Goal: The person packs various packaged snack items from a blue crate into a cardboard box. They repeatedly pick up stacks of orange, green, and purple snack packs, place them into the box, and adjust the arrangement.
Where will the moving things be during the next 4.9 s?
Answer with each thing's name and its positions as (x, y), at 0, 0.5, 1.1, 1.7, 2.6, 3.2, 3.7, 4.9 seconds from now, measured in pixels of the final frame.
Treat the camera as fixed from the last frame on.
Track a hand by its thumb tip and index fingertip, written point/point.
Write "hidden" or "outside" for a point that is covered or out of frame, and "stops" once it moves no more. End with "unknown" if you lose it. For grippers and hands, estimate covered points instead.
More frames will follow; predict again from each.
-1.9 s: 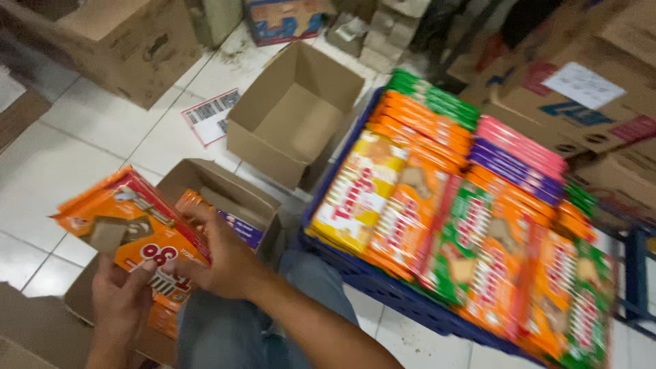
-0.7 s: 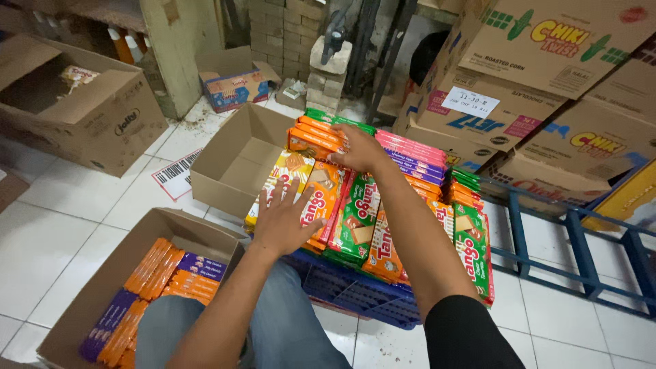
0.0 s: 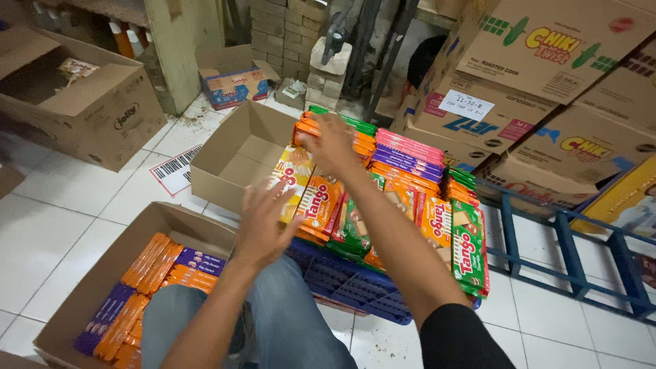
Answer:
stack of purple wafer packs: (202, 262) (202, 262) (202, 262) (206, 256) (141, 218) (262, 167) (349, 86) (327, 109)
left hand: (304, 218)/(295, 191) (130, 307)/(125, 296) (165, 327)/(162, 313) (223, 264)/(227, 256) (157, 232)/(125, 218) (233, 185)/(237, 164) (345, 204)/(334, 176) (343, 199)/(332, 173)
right hand: (299, 138)/(308, 117) (158, 263)/(148, 253) (192, 236)/(183, 228) (203, 207)/(201, 202) (155, 230)/(179, 192) (272, 198)/(297, 138) (351, 107)/(360, 70) (325, 117)/(332, 101)

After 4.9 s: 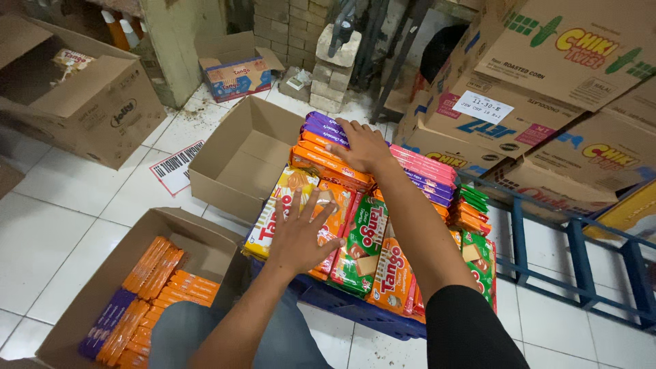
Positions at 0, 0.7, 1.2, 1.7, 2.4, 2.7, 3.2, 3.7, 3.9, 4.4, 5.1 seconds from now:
stack of orange wafer packs: (195, 283) (195, 283) (195, 283) (195, 283) (195, 283) (195, 283) (195, 283) (199, 277) (202, 276) (199, 265) (137, 265)
left hand: (344, 239)/(333, 206) (345, 235)/(334, 204) (322, 259)/(306, 217) (327, 260)/(311, 216) (197, 334)/(179, 309) (159, 322)/(150, 311) (190, 314)/(188, 301) (210, 297)/(210, 281) (212, 285)/(213, 271) (206, 292)/(203, 255) (151, 287)/(152, 265)
right hand: (327, 142)/(336, 121) (326, 146)/(337, 122) (328, 149)/(337, 123) (328, 147)/(337, 124) (203, 177)/(198, 150) (116, 274)/(106, 266) (171, 257)/(169, 251) (177, 235)/(178, 227) (178, 232)/(178, 221) (179, 234)/(181, 223) (141, 297)/(167, 232)

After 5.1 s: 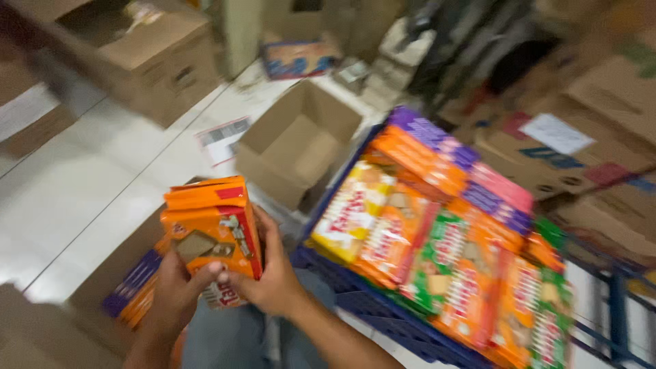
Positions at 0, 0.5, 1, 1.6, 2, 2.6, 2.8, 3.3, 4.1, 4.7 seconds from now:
stack of orange wafer packs: (215, 236) (496, 85) (465, 99) (445, 109) (438, 109) (451, 118) (456, 129) stops
left hand: (220, 261)/(220, 237) (416, 247)/(412, 200) (419, 245)/(409, 209) (417, 245)/(407, 207) (416, 246)/(407, 208) (415, 248)/(406, 211) (414, 248)/(402, 214) (243, 285)/(235, 263) (199, 265)/(196, 270) (213, 281)/(218, 264)
right hand: (223, 275)/(251, 206) (483, 118)/(525, 71) (451, 111)/(465, 81) (429, 124)/(439, 101) (430, 113)/(440, 110) (421, 117)/(422, 110) (410, 127)/(417, 116) (257, 240)/(264, 205) (231, 238)/(226, 229) (233, 204)/(233, 194)

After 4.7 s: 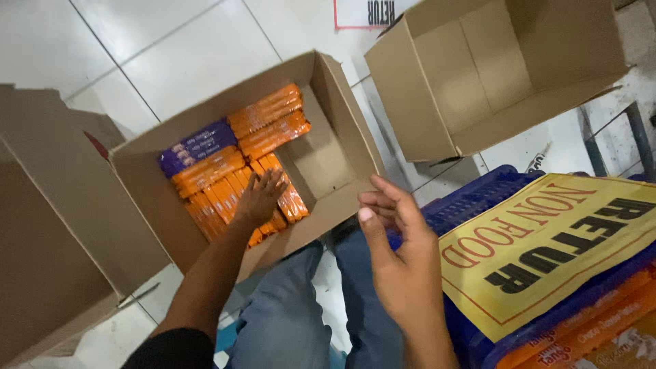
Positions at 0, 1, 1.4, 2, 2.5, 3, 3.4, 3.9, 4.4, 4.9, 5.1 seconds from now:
stack of orange wafer packs: (280, 188) (290, 184) outside hidden outside outside outside outside outside outside outside
left hand: (271, 200)/(285, 182) (275, 203)/(274, 154) outside outside outside outside outside outside outside outside outside
right hand: (366, 211)/(371, 179) (319, 224)/(359, 173) outside/(440, 361) unknown

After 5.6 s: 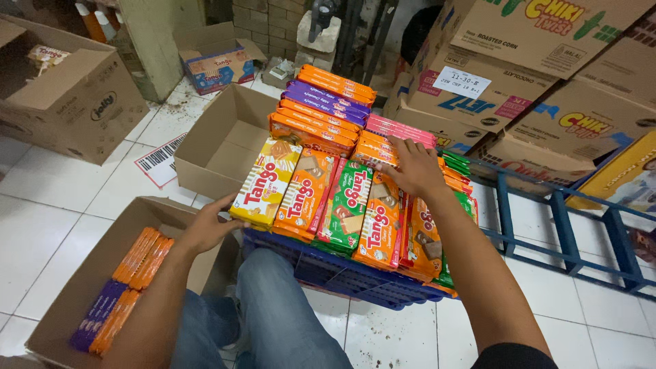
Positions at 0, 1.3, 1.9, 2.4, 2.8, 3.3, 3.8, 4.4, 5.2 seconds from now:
stack of orange wafer packs: (381, 152) (393, 160) stops
stack of orange wafer packs: hidden hidden (169, 306) (180, 299) (168, 296) (121, 246) (155, 221) (424, 107) (398, 136)
left hand: (250, 225)/(244, 192) (140, 293)/(141, 293) (172, 330)/(177, 314) (193, 311)/(192, 293) (183, 292)/(185, 288) (124, 271)/(93, 242) (193, 244)/(199, 175) (378, 222)/(360, 177) (369, 218)/(352, 183)
right hand: (377, 164)/(388, 138) (116, 280)/(109, 278) (148, 244)/(148, 244) (130, 243)/(133, 241) (131, 241)/(137, 235) (127, 245)/(128, 199) (202, 241)/(191, 213) (446, 141)/(451, 84) (401, 140)/(407, 123)

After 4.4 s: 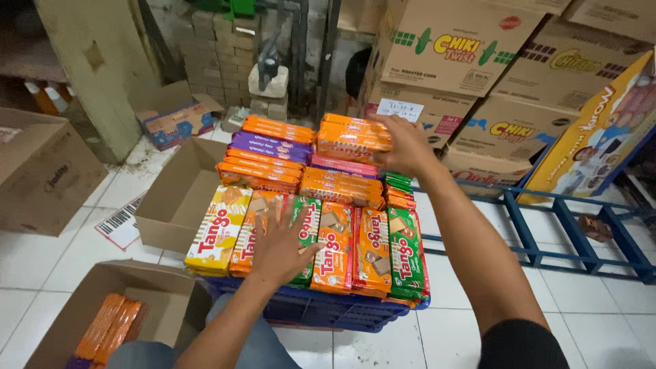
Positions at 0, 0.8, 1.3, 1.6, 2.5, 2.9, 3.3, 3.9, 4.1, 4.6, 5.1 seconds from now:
stack of orange wafer packs: (354, 138) (343, 164) (342, 164) (348, 163) stops
stack of orange wafer packs: outside outside outside outside outside outside outside outside outside outside (123, 345)
left hand: (324, 245)/(305, 207) (319, 243)/(302, 214) (319, 244)/(302, 214) (320, 242)/(302, 214) (320, 243)/(303, 214) (227, 280)/(209, 253) (97, 360)/(80, 361) outside outside outside (98, 353)/(80, 339)
right hand: (375, 165)/(369, 118) (342, 169)/(347, 153) (329, 173)/(344, 154) (333, 208)/(342, 182) (324, 270)/(336, 238) (289, 274)/(290, 260) (93, 350)/(89, 342) (117, 302)/(119, 296) (112, 302)/(114, 296) (118, 299)/(120, 292) (129, 302)/(133, 289)

